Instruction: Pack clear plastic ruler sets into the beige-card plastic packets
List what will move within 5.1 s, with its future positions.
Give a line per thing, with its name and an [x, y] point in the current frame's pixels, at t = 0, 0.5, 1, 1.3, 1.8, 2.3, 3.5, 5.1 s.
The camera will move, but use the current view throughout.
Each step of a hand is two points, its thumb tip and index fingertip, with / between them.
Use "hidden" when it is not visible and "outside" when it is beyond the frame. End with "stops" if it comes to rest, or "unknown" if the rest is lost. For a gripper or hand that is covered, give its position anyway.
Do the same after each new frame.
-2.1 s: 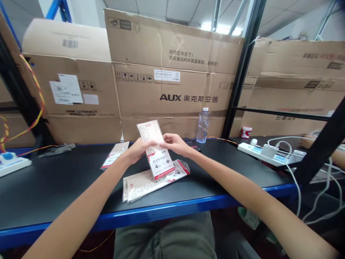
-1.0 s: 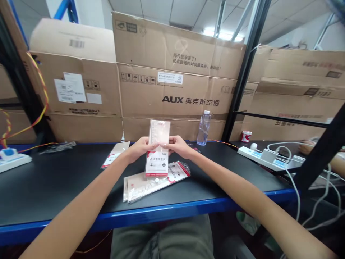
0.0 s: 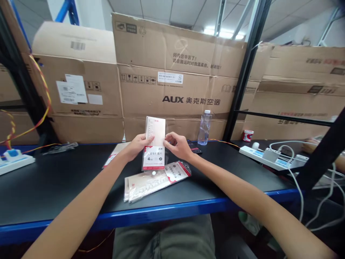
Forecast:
beige-card plastic packet with red and white label: [154, 145] [153, 148] [157, 154] [160, 147] [121, 153] stops
beige-card plastic packet with red and white label: [157, 181] [157, 181] [157, 181] [157, 181] [157, 181] [157, 181] [157, 181] [154, 165]
clear plastic ruler: hidden hidden hidden hidden [169, 133] [159, 146] [155, 149] [159, 145]
left hand: [157, 137]/[157, 141] [157, 132]/[160, 144] [161, 138]/[161, 154] [161, 146]/[162, 147] [123, 151]/[120, 150] [150, 146]/[149, 141] [150, 154]/[149, 149] [159, 152]/[155, 159]
right hand: [165, 142]/[166, 142] [163, 143]/[158, 139] [157, 151]/[159, 149] [166, 144]/[167, 145] [172, 137]/[172, 143] [166, 154]/[162, 145] [163, 159]/[159, 153] [158, 160]/[155, 160]

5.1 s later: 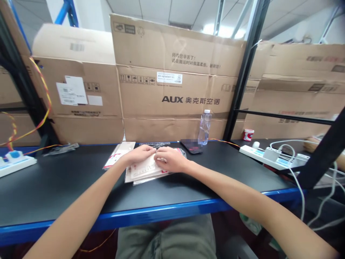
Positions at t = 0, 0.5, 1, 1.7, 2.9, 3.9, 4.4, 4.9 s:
beige-card plastic packet with red and white label: [153, 166] [153, 167] [153, 166] [154, 167] [163, 157] [157, 152] stops
clear plastic ruler: hidden hidden hidden hidden hidden [164, 137] [157, 144] [153, 147]
left hand: [158, 153]/[154, 159] [158, 150]/[158, 156] [156, 153]/[154, 157] [156, 153]/[151, 159] [159, 144]/[154, 150] [155, 152]/[147, 157] [156, 172]/[155, 163] [149, 145]/[148, 147]
right hand: [157, 161]/[155, 161] [154, 166]/[155, 156] [155, 166]/[156, 157] [157, 163]/[159, 161] [162, 150]/[160, 150] [170, 148]/[167, 141] [168, 153]/[163, 147] [164, 160]/[160, 151]

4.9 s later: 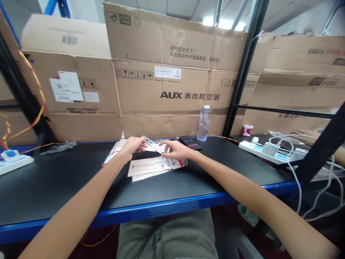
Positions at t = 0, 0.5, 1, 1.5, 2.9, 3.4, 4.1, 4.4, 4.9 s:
beige-card plastic packet with red and white label: [156, 165] [156, 165] [157, 165] [158, 165] [155, 163] [158, 148] [159, 149] [160, 153] [161, 159]
clear plastic ruler: [153, 144] [154, 141] [160, 140] [160, 140] [160, 140] hidden hidden hidden hidden
clear plastic ruler: hidden hidden hidden hidden hidden hidden hidden [172, 132] [153, 140]
left hand: [148, 141]/[147, 144] [145, 139]/[145, 140] [155, 155]/[154, 157] [155, 160]/[153, 160] [152, 148]/[150, 151] [146, 133]/[143, 138] [155, 142]/[151, 145] [153, 144]/[148, 150] [151, 139]/[148, 141]
right hand: [164, 157]/[159, 147] [166, 150]/[166, 145] [164, 169]/[160, 158] [165, 155]/[163, 156] [157, 161]/[156, 159] [162, 148]/[165, 147] [163, 144]/[164, 144] [173, 134]/[175, 129] [164, 154]/[161, 144]

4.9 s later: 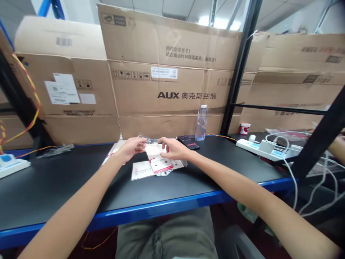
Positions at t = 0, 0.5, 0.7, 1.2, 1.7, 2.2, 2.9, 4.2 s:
beige-card plastic packet with red and white label: [158, 160] [158, 160] [158, 160] [158, 159] [157, 158] [163, 154] [155, 144] [155, 144]
beige-card plastic packet with red and white label: [151, 170] [151, 170] [151, 170] [151, 170] [151, 170] [151, 170] [158, 166] [155, 152]
left hand: [149, 140]/[146, 142] [142, 143]/[139, 143] [141, 143]/[139, 143] [154, 157]/[151, 156] [155, 158]/[150, 149] [158, 160]/[159, 156] [160, 160]/[159, 157] [150, 137]/[152, 138]
right hand: [162, 155]/[158, 145] [167, 158]/[162, 155] [167, 144]/[165, 137] [163, 161]/[163, 156] [167, 157]/[160, 150] [166, 147]/[162, 149] [164, 157]/[159, 157] [161, 143]/[164, 135]

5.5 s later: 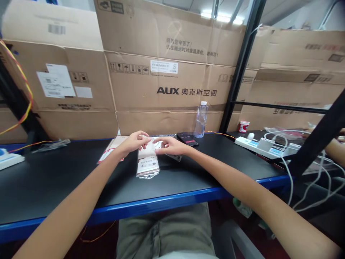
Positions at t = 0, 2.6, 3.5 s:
beige-card plastic packet with red and white label: hidden [141, 160] [156, 131]
beige-card plastic packet with red and white label: [174, 153] [147, 157] [156, 131]
beige-card plastic packet with red and white label: [147, 158] [152, 154] [156, 131]
left hand: [153, 139]/[150, 139] [151, 145]/[146, 138] [164, 145]/[163, 140]

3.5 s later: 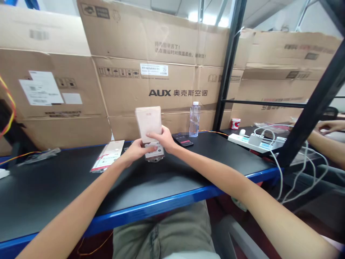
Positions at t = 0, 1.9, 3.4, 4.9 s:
beige-card plastic packet with red and white label: [150, 134] [107, 156] stops
beige-card plastic packet with red and white label: [150, 134] [107, 156] stops
beige-card plastic packet with red and white label: [150, 134] [107, 156] stops
clear plastic ruler: hidden [138, 145] [145, 147] [155, 152]
clear plastic ruler: hidden [143, 143] [145, 147] [155, 152]
clear plastic ruler: [161, 138] [161, 138] [143, 148] [154, 152]
right hand: [147, 134]/[149, 128] [154, 148]/[155, 143] [150, 148]/[152, 143] [154, 156]/[154, 152]

